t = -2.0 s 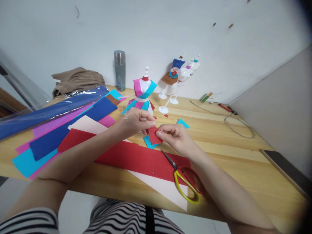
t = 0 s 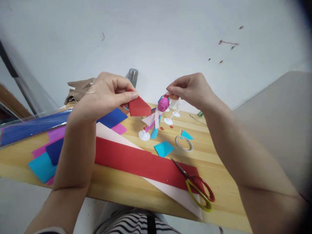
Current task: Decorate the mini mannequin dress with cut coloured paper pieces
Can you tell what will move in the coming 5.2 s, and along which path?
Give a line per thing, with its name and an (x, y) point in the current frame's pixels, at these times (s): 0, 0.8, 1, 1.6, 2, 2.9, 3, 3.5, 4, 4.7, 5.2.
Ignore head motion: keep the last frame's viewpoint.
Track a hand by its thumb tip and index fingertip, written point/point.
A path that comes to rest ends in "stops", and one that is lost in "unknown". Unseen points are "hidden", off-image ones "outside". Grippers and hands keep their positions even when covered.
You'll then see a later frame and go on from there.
small red paper piece: (139, 107) (145, 132) (148, 131) (159, 142) (161, 143) (176, 148) (174, 150) (176, 146) (180, 138) (183, 134) (185, 131)
left hand: (138, 95)/(134, 101) (150, 127)/(149, 128) (151, 124)/(150, 126) (163, 135)/(156, 138) (144, 114)/(141, 119) (171, 149)/(163, 145) (171, 150)/(163, 146) (170, 148)/(164, 145) (172, 139)/(168, 141) (183, 138)/(176, 144) (183, 129)/(175, 139)
right hand: (167, 89)/(167, 93) (168, 90)/(165, 87) (178, 99)/(176, 98) (162, 140)/(166, 143) (164, 141)/(168, 144) (182, 137)/(173, 131) (177, 140)/(175, 138) (175, 141)/(171, 134) (183, 135)/(181, 135) (187, 130)/(188, 134) unknown

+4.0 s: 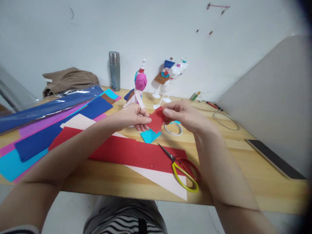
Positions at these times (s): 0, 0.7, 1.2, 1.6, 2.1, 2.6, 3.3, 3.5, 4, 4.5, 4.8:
small red paper piece: (157, 120) (160, 114) (161, 110) (162, 110) (158, 113) (158, 110) (156, 116) (156, 117) (156, 121) (153, 122) (153, 123)
left hand: (152, 123)/(147, 125) (161, 119)/(154, 126) (158, 109)/(150, 121) (146, 107)/(163, 99) (151, 111)/(150, 117) (150, 106)/(154, 107) (153, 89)/(152, 107) (158, 110)/(150, 121) (156, 115)/(148, 122) (157, 114)/(145, 122) (155, 117)/(143, 123)
right hand: (158, 114)/(159, 116) (161, 107)/(165, 113) unknown

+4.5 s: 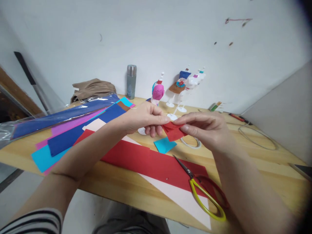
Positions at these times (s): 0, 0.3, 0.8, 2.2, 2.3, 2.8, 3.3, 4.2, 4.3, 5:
left hand: (178, 124)/(164, 131) (175, 127)/(162, 132) (174, 126)/(160, 131) (170, 129)/(158, 134) (171, 130)/(159, 135) (165, 127)/(164, 127) (166, 123)/(160, 131) (170, 127)/(159, 131) (169, 127)/(159, 132) (159, 121)/(164, 117)
right hand: (179, 128)/(176, 125) (177, 127)/(173, 126) (176, 128)/(173, 126) (182, 121)/(172, 125) (175, 124)/(172, 131) (171, 124)/(177, 130) (172, 125)/(177, 131) (171, 127)/(177, 136) (173, 127)/(179, 136) (173, 128)/(175, 135)

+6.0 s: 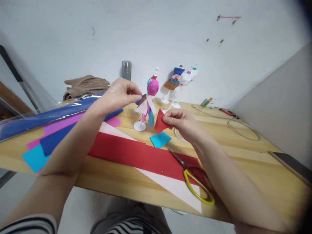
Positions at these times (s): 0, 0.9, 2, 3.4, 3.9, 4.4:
small red paper piece: (161, 122) (148, 114) (145, 110) (157, 117) (182, 106) (172, 126)
left hand: (142, 98)/(141, 100) (147, 104)/(153, 104) (145, 96)/(149, 94) (140, 89)/(144, 88) (163, 137)/(158, 142) (171, 135)/(173, 131)
right hand: (160, 119)/(165, 122) (152, 113)/(157, 116) (150, 109)/(152, 112) (159, 114)/(164, 119) (190, 107)/(188, 114) (174, 129)/(174, 135)

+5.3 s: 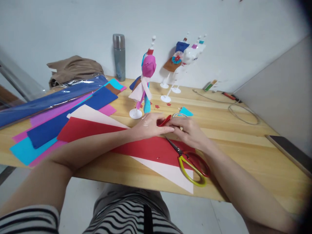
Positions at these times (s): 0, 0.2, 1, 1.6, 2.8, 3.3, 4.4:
small red paper piece: (165, 121) (169, 122) (155, 149) stops
white tape roll: (179, 117) (179, 117) (184, 116) (188, 115) (197, 106) (193, 112) (197, 111)
left hand: (172, 129)/(162, 129) (172, 128)/(163, 128) (155, 144)/(150, 141) (162, 118)/(163, 110) (155, 121)/(160, 123) (177, 125)/(175, 125) (178, 123)/(171, 124)

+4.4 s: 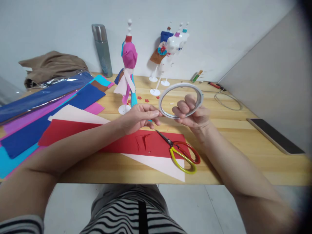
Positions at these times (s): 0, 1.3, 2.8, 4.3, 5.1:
white tape roll: (180, 101) (166, 101) (166, 107) (161, 108) (166, 107)
scissors with yellow and red handles: (179, 151) (179, 151) hidden (179, 140) (179, 140)
left hand: (164, 115)/(158, 117) (164, 113)/(156, 115) (165, 117)/(158, 119) (156, 119)/(150, 129) (154, 115)/(151, 123)
right hand: (193, 110)/(189, 109) (194, 88)/(184, 88) unknown

